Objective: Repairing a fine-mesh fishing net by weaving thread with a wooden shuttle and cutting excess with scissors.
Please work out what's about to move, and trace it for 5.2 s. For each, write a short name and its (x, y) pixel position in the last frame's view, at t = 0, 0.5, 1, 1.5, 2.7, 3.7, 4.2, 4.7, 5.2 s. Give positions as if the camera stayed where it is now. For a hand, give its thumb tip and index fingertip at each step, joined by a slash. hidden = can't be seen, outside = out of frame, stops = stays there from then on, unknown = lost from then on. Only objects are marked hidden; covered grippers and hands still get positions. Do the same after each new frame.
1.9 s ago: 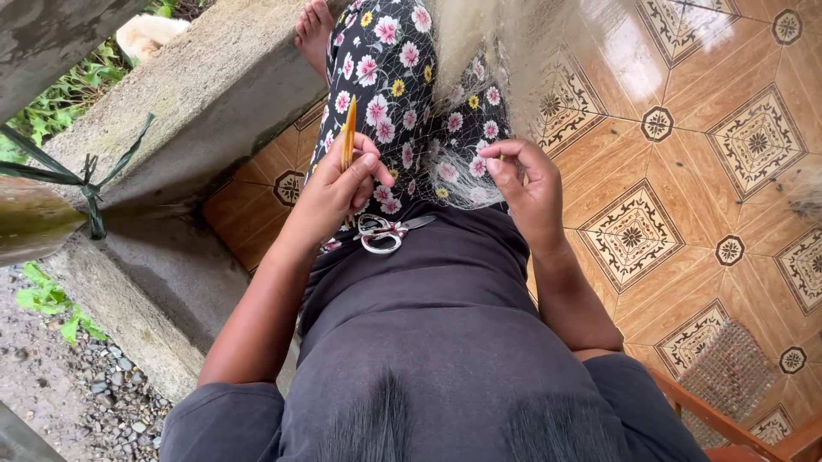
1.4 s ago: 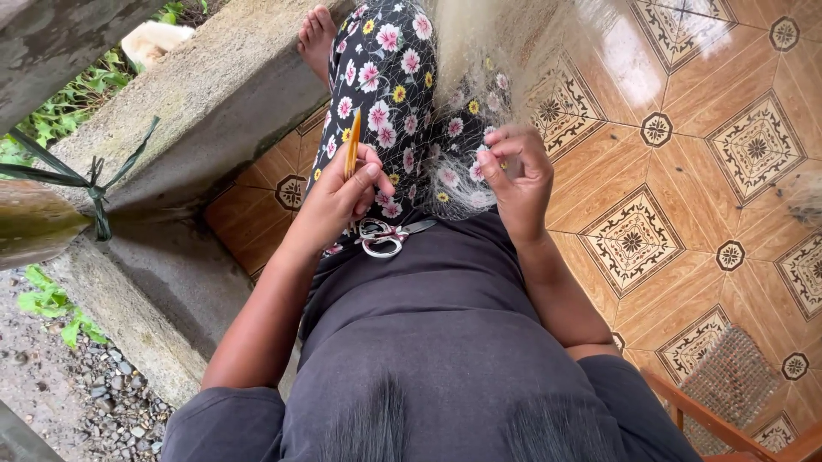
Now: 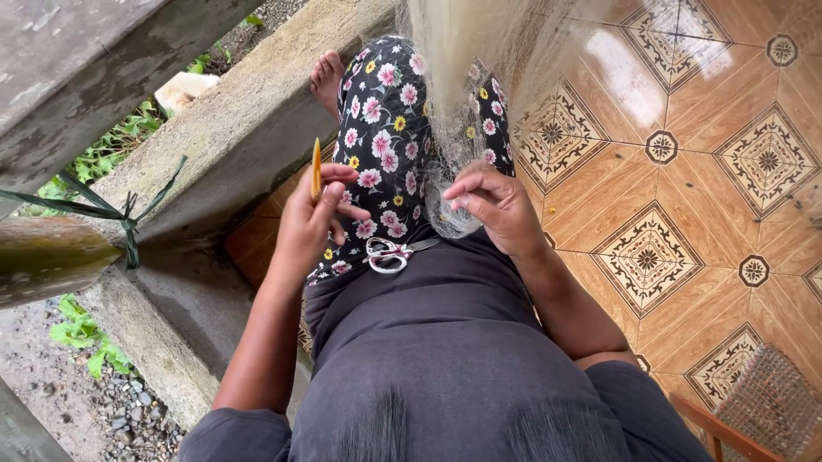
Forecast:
wooden netting shuttle: (316, 182) (238, 97) (303, 213) (394, 210) (441, 205) (506, 313) (444, 255) (383, 222) (389, 208)
fine-mesh fishing net: (462, 96) (457, 95) (463, 104) (468, 115) (456, 107) (441, 111) (445, 110) (453, 116) (457, 117)
left hand: (336, 183)/(348, 172) (249, 106)/(268, 112) (297, 226)/(332, 204) (394, 211)/(400, 204) (462, 203)/(450, 195) (514, 335)/(530, 310) (443, 269)/(465, 249) (374, 229)/(404, 220) (381, 210)/(408, 205)
right hand: (455, 201)/(447, 197) (459, 187)/(453, 178) (473, 181)/(469, 170) (455, 198)/(450, 186) (433, 218)/(440, 212) (433, 212)/(419, 206) (439, 213)/(423, 200) (456, 227)/(422, 200) (427, 215)/(423, 193)

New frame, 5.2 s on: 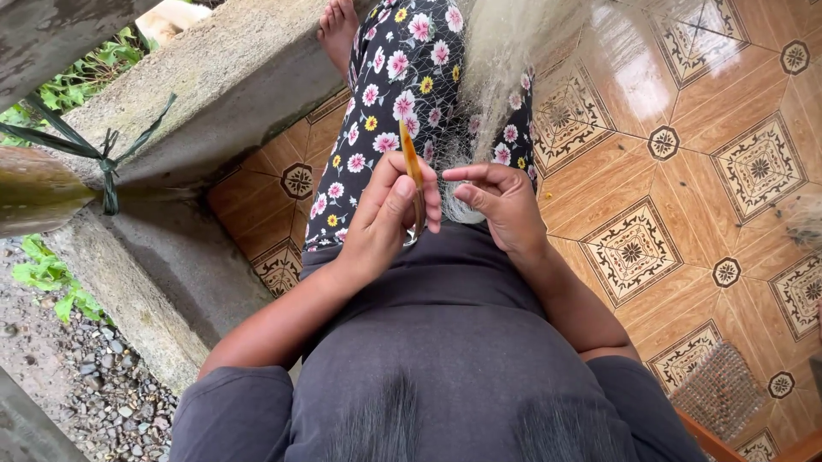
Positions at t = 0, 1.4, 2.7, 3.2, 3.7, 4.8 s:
wooden netting shuttle: (415, 177) (436, 288) (431, 318) (321, 224) (385, 222) (412, 221)
left hand: (407, 178)/(435, 176) (463, 294)/(463, 281) (461, 312)/(471, 317) (326, 215)/(337, 217) (422, 197)/(445, 182) (429, 187)/(461, 176)
right hand: (448, 189)/(445, 164) (468, 182)/(468, 177) (460, 180)/(459, 175) (467, 177)/(467, 172) (452, 191)/(454, 185) (465, 184)/(465, 181)

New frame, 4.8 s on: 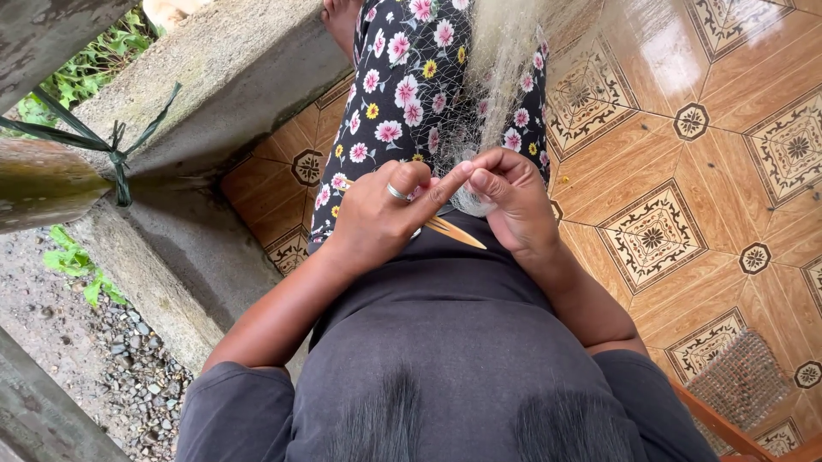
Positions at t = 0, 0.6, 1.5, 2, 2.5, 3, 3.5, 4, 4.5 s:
wooden netting shuttle: (414, 214) (413, 212) (406, 215) (386, 201) (394, 194) (436, 189) (483, 183) (413, 200) (383, 191)
left hand: (431, 179)/(464, 168) (427, 174)/(467, 164) (454, 238)/(459, 163) (418, 195)/(424, 174) (426, 189)/(426, 180) (462, 188)/(464, 177) (488, 171)/(501, 177) (411, 206)/(413, 180) (421, 186)/(447, 179)
right hand: (472, 173)/(472, 170) (485, 173)/(471, 169) (467, 177)/(469, 170) (464, 185)/(467, 178) (465, 191)/(468, 183) (469, 189)/(471, 180) (469, 183)/(480, 182) stops

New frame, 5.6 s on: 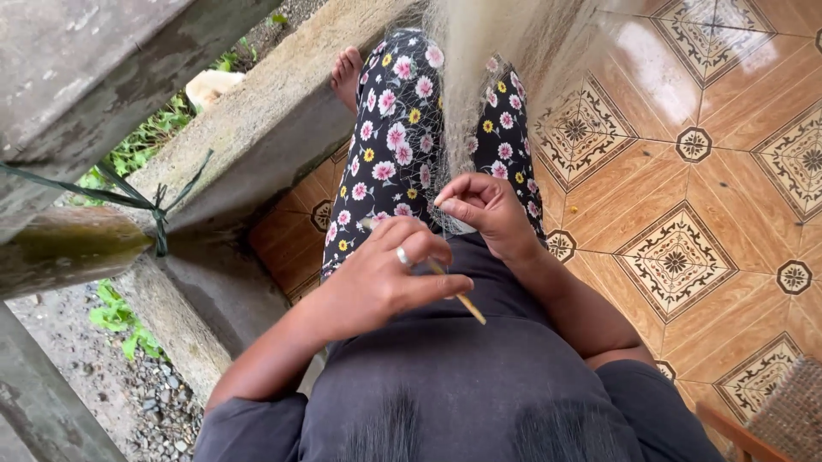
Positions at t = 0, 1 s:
wooden netting shuttle: (428, 263) (384, 285)
left hand: (456, 291)/(467, 281) (413, 284)/(409, 285)

